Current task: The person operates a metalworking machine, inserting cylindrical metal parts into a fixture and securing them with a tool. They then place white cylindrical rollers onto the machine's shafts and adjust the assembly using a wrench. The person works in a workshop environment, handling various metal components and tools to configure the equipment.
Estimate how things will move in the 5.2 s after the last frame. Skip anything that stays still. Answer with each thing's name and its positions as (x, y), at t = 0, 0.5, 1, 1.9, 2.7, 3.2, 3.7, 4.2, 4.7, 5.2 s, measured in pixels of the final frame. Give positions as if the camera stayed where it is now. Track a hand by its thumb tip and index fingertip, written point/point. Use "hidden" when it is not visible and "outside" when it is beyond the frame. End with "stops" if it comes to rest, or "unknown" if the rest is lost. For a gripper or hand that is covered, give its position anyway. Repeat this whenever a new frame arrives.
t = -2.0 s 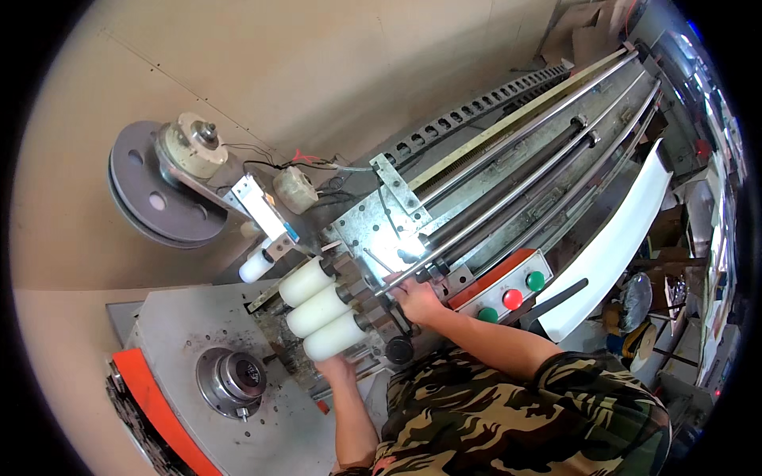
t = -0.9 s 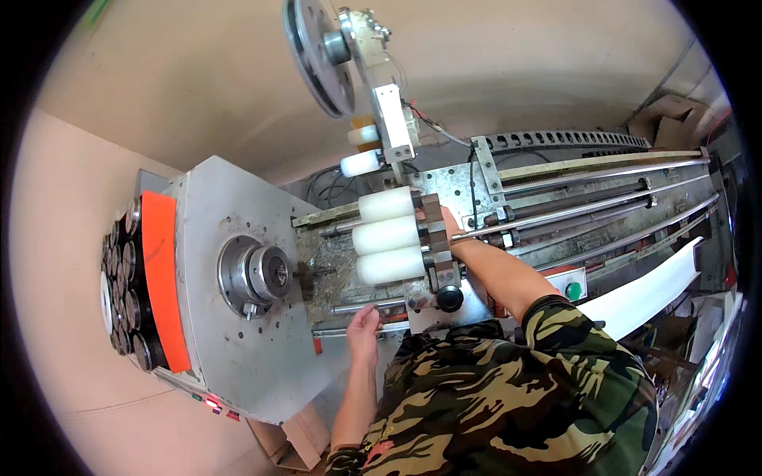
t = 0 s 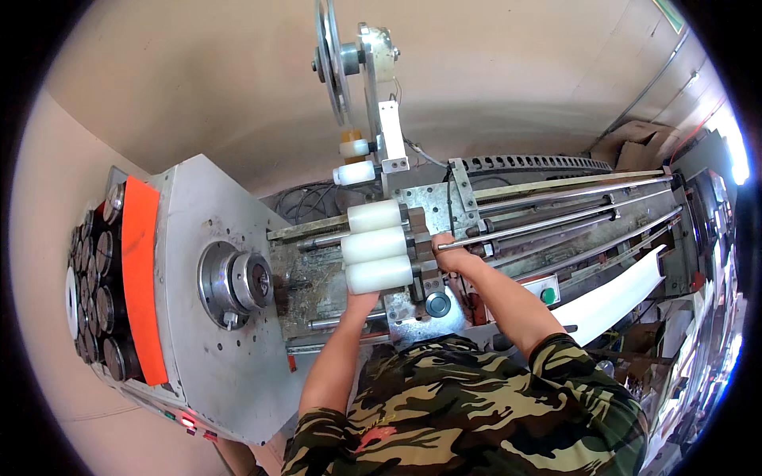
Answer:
right hand: (438, 253)/(436, 252) (435, 257)/(432, 253) (433, 256)/(432, 253) (434, 263)/(435, 254) (422, 259)/(424, 255) (414, 261)/(417, 256) (416, 264)/(419, 259) (418, 261)/(425, 257) (421, 262)/(426, 255) (424, 259)/(432, 254)

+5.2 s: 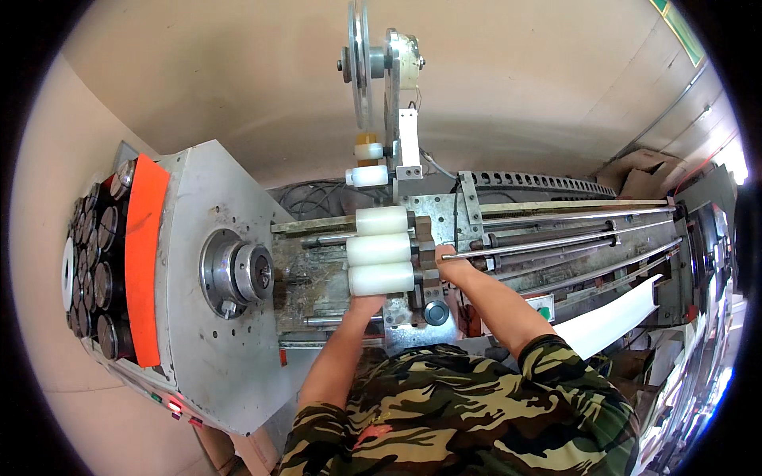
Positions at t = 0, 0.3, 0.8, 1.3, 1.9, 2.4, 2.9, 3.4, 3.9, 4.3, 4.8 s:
left hand: (384, 283)/(385, 270) (381, 284)/(381, 274) (382, 285)/(380, 273) (382, 284)/(380, 271) (383, 286)/(382, 273) (382, 289)/(381, 277) (366, 293)/(367, 279) (354, 292)/(355, 278) (368, 291)/(367, 278) (363, 293)/(362, 279) (371, 293)/(368, 283)
right hand: (424, 267)/(432, 262) (425, 270)/(431, 266) (432, 272)/(434, 266) (436, 271)/(435, 264) (439, 272)/(438, 266) (437, 270)/(431, 277) (428, 274)/(425, 283) (426, 277)/(422, 287) (429, 278)/(426, 278) (431, 280)/(428, 275) (416, 271)/(417, 266)

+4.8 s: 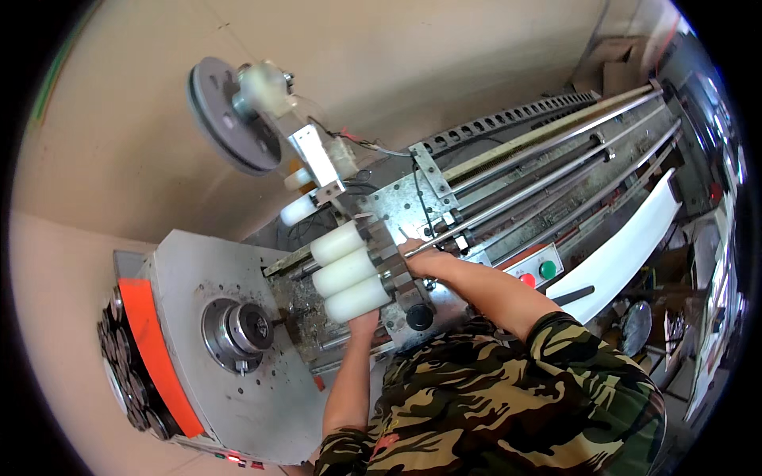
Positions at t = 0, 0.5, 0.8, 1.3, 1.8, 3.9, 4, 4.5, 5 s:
left hand: (374, 298)/(369, 289) (383, 286)/(377, 277) (383, 287)/(377, 277) (384, 287)/(377, 275) (383, 287)/(377, 276) (385, 288)/(377, 276) (368, 298)/(365, 285) (293, 353)/(309, 325) (311, 337)/(328, 320)
right hand: (402, 268)/(403, 261) (419, 261)/(420, 253) (430, 250)/(431, 244) (428, 248)/(429, 241) (433, 250)/(432, 243) (431, 249)/(429, 244) (432, 248)/(428, 242) (435, 253)/(430, 242) (415, 262)/(412, 255)

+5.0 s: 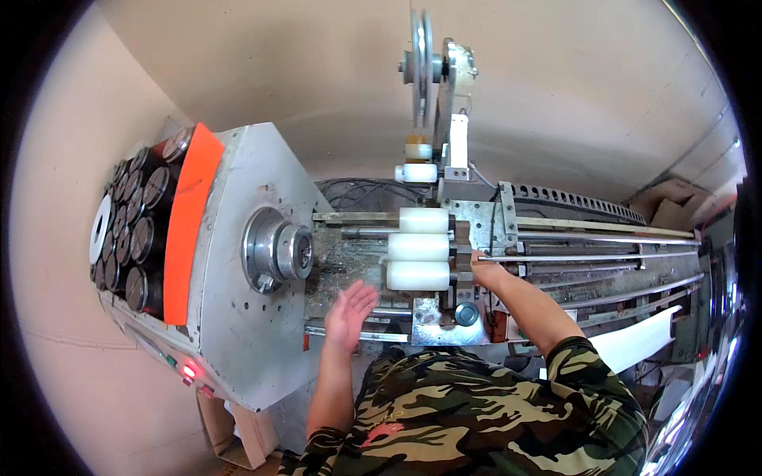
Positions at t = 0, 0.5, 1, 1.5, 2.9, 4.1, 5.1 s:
L-shaped metal wrench: hidden hidden hidden hidden (509, 324) (485, 315) hidden
left hand: (343, 292)/(364, 285) (417, 280)/(417, 271) (413, 279)/(416, 273) (411, 277)/(412, 265) (411, 317)/(408, 315) (490, 314)/(503, 322) (493, 316)/(490, 314)
right hand: (458, 276)/(456, 270) (525, 278)/(495, 271) (519, 329)/(504, 319) (455, 348)/(457, 339) (516, 304)/(512, 297) (472, 292)/(472, 298) (450, 291)/(450, 293)

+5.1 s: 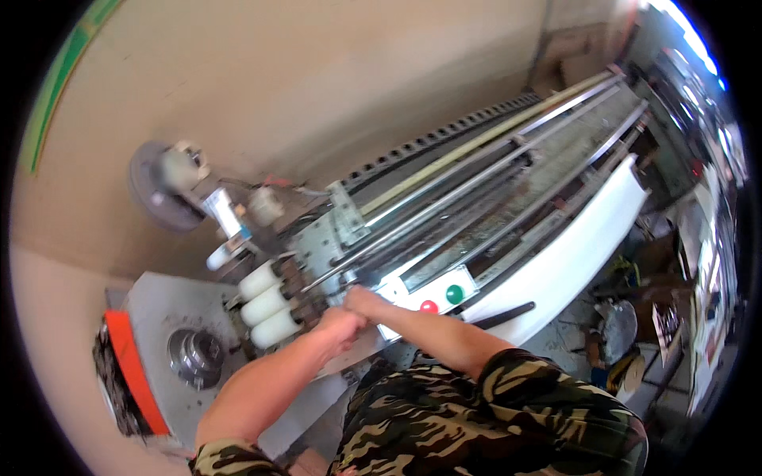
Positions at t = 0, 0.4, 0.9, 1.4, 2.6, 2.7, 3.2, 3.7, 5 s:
long steel rod: (446, 194) (446, 194) (446, 194) (446, 194) (444, 197) (454, 190) (365, 240) (370, 244) (402, 225)
L-shaped metal wrench: hidden hidden (367, 342) (373, 320) hidden hidden (349, 319) stops
left hand: (365, 324)/(360, 324) (362, 332)/(359, 335) (383, 344)/(371, 338) (383, 344)/(372, 348) (356, 303)/(352, 300) (357, 311)/(352, 302) (291, 406)/(284, 403) (218, 474)/outside (224, 475)/(216, 471)
right hand: (345, 309)/(350, 309) (341, 310)/(346, 311) (342, 312)/(347, 314) (363, 306)/(360, 301) (422, 221)/(418, 208) (419, 222)/(417, 210) (315, 286)/(315, 275) (280, 307)/(281, 301) (258, 317)/(252, 305)

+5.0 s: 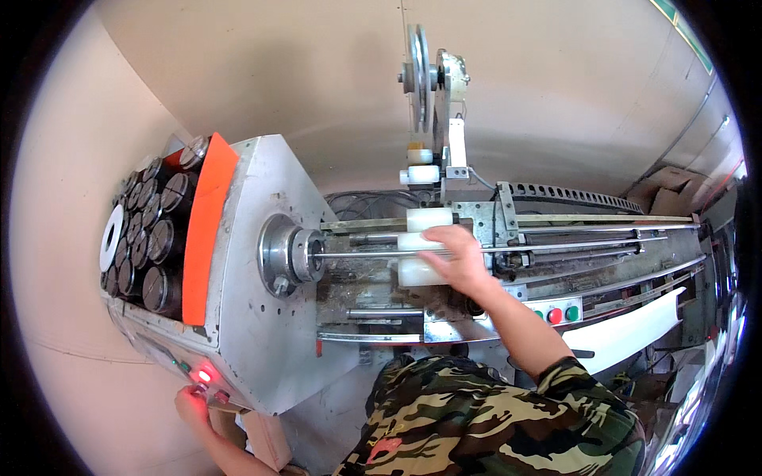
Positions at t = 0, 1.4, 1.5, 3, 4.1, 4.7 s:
sliding carriage with white rollers: (468, 249) (438, 253) (440, 253) (441, 251) (452, 248) (452, 248)
left hand: (200, 396)/(193, 387) (409, 337)/(401, 339) (413, 333)/(409, 340) (400, 331)/(408, 345) (459, 329)/(472, 300) (469, 326)/(460, 303)
right hand: (428, 251)/(431, 237) (567, 274)/(568, 265) (587, 271)/(588, 265) (627, 258)/(614, 248) (476, 303)/(473, 289) (468, 306)/(466, 277)

